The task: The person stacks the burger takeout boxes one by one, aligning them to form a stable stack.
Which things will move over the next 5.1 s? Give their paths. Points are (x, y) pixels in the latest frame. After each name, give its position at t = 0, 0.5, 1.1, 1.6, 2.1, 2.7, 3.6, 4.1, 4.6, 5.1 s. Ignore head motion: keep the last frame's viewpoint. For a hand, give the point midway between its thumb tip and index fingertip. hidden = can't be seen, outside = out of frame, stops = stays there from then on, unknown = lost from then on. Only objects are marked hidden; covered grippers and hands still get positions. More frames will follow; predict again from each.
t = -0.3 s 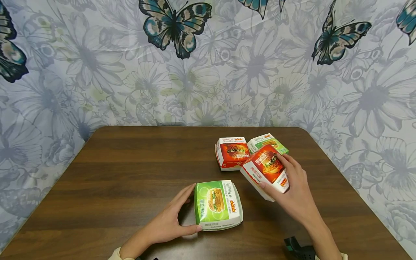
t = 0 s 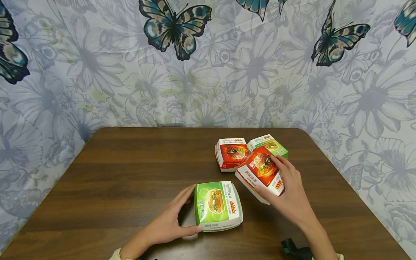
red and white burger box: (261, 172) (257, 173) (250, 176) (243, 180) (239, 182) (231, 188) (226, 193) (224, 195) (222, 196) (221, 196)
right hand: (264, 173) (260, 174) (253, 178) (246, 183) (241, 186) (234, 191) (228, 196) (227, 198) (225, 199) (223, 198)

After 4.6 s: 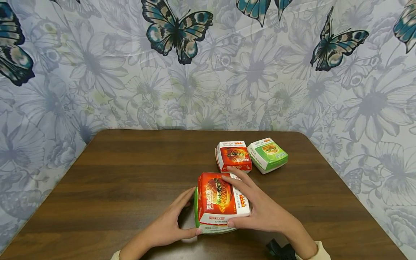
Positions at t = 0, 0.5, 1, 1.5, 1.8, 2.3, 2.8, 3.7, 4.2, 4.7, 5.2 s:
left hand: (198, 209) (198, 210) (198, 209) (197, 209) (196, 207) (191, 204) (191, 201) (192, 200) (195, 195) (199, 193) (198, 195)
right hand: (225, 201) (223, 199) (222, 198) (223, 196) (224, 196) (227, 194) (235, 187) (245, 174) (254, 166) (262, 162) (269, 159)

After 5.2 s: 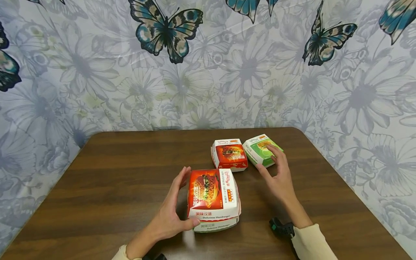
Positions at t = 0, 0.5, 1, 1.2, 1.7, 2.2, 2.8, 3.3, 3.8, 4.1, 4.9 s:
right hand: (263, 156) (268, 156) (270, 156) (271, 156) (275, 155) (274, 155) (274, 156) stops

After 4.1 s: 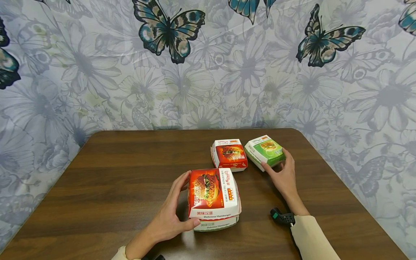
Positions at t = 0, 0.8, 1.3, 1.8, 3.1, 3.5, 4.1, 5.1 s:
green and white burger box: (265, 151) (266, 150) (266, 149) (266, 148) (262, 145) (259, 145) (257, 146) (252, 147)

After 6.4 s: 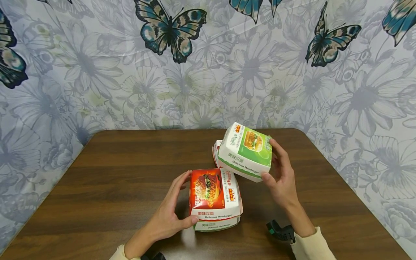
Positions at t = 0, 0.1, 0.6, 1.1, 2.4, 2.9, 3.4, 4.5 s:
green and white burger box: (246, 150) (245, 151) (241, 154) (237, 158) (222, 172) (218, 175) (217, 178) (214, 180)
right hand: (267, 156) (266, 156) (263, 159) (260, 162) (246, 174) (243, 176) (243, 179) (242, 180)

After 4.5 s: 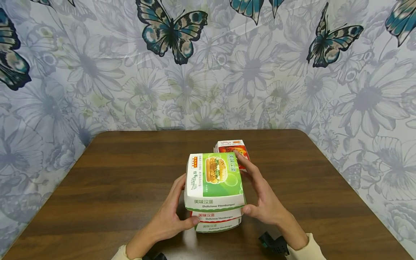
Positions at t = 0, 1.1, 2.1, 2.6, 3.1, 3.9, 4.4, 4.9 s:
left hand: (196, 198) (178, 185) (197, 172) (199, 175) stops
right hand: (243, 181) (254, 169) (256, 163) (258, 161) (254, 161) (247, 156) (243, 154) (242, 153)

